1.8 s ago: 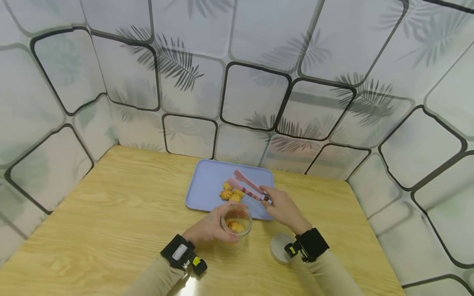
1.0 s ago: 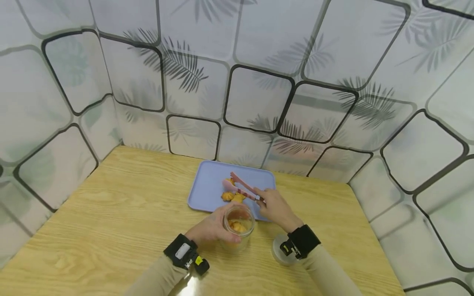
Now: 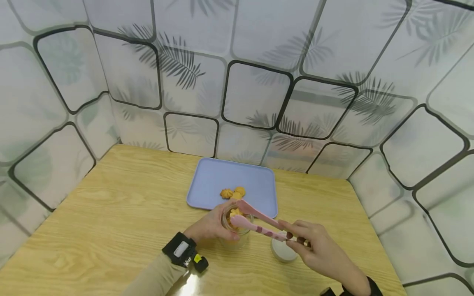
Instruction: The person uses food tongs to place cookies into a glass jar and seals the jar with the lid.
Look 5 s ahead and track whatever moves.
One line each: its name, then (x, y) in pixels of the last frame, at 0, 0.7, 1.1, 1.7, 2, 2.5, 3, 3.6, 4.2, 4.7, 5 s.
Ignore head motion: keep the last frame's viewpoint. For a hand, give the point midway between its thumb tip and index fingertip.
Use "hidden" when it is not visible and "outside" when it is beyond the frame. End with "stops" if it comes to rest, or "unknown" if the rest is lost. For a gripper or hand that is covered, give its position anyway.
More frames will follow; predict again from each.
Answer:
pink food tongs: (265, 225) (267, 226) (273, 209) (262, 214) (261, 214) (269, 208) (263, 208) (266, 205) (272, 211) (268, 229) (270, 230)
golden swirl cookie: hidden hidden hidden hidden hidden hidden (249, 198) (253, 195) (250, 193) (238, 213) (239, 216)
right hand: (281, 232) (283, 233) (284, 217) (270, 220) (270, 218) (279, 216) (273, 213) (277, 211) (286, 221) (283, 236) (285, 238)

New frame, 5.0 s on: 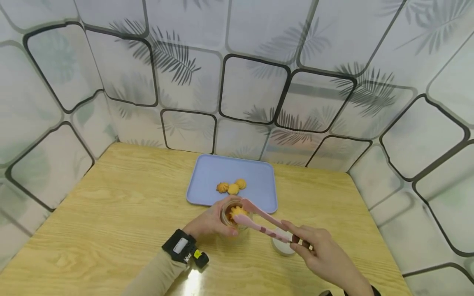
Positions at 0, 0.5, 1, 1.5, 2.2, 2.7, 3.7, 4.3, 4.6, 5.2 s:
pink food tongs: (268, 225) (273, 203) (251, 195) (250, 195) (257, 194) (265, 218) (260, 224) (258, 213) (259, 194) (247, 203)
golden swirl cookie: (233, 189) (233, 189) (233, 189) (234, 188) (236, 179) (237, 198) hidden (235, 216) stops
right hand: (283, 233) (285, 211) (259, 200) (259, 201) (268, 200) (276, 222) (270, 228) (270, 219) (269, 202) (253, 206)

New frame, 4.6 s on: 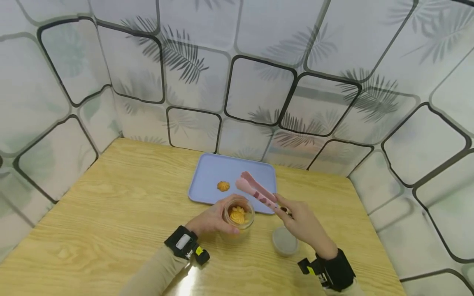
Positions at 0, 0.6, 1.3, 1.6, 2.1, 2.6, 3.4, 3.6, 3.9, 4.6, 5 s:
pink food tongs: (262, 194) (249, 203) (241, 191) (236, 189) (242, 188) (246, 192) (247, 196) (253, 191) (263, 199) (263, 219) (264, 215)
browned swirl cookie: (223, 186) (223, 186) (221, 185) (218, 181) (220, 186) (220, 197) (232, 189) (237, 183) (238, 187) (237, 207) (239, 212)
right hand: (272, 203) (255, 206) (248, 195) (241, 194) (252, 193) (255, 196) (256, 199) (263, 197) (274, 206) (274, 223) (276, 219)

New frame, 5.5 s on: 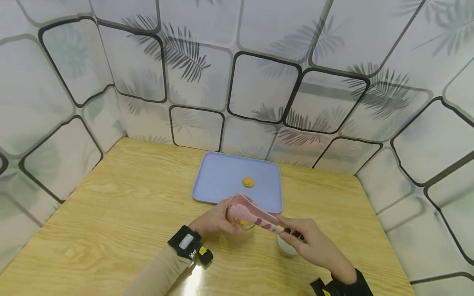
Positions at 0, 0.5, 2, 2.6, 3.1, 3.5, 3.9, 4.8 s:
pink food tongs: (265, 220) (268, 224) (256, 197) (260, 189) (260, 190) (268, 191) (268, 218) (274, 210)
round golden cookie: (248, 182) (248, 182) (248, 182) (248, 182) (247, 180) (248, 172) (241, 200) (248, 209)
left hand: (249, 218) (248, 217) (248, 216) (247, 214) (246, 208) (248, 218) (248, 212) (247, 212)
right hand: (275, 224) (281, 224) (279, 210) (272, 193) (272, 196) (279, 196) (286, 218) (291, 210)

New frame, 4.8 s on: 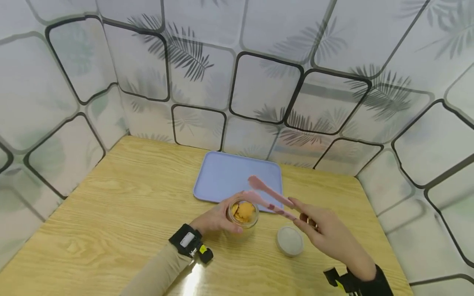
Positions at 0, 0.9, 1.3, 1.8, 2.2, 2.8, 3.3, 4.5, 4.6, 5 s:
pink food tongs: (276, 202) (321, 204) stops
round white jar lid: (290, 240) (290, 240) (290, 240) (290, 240) (287, 238) (254, 208) (246, 208) stops
right hand: (291, 209) (320, 207) (318, 211) (289, 223) (278, 236) (251, 212) (247, 212) (235, 212) (238, 213) (239, 216)

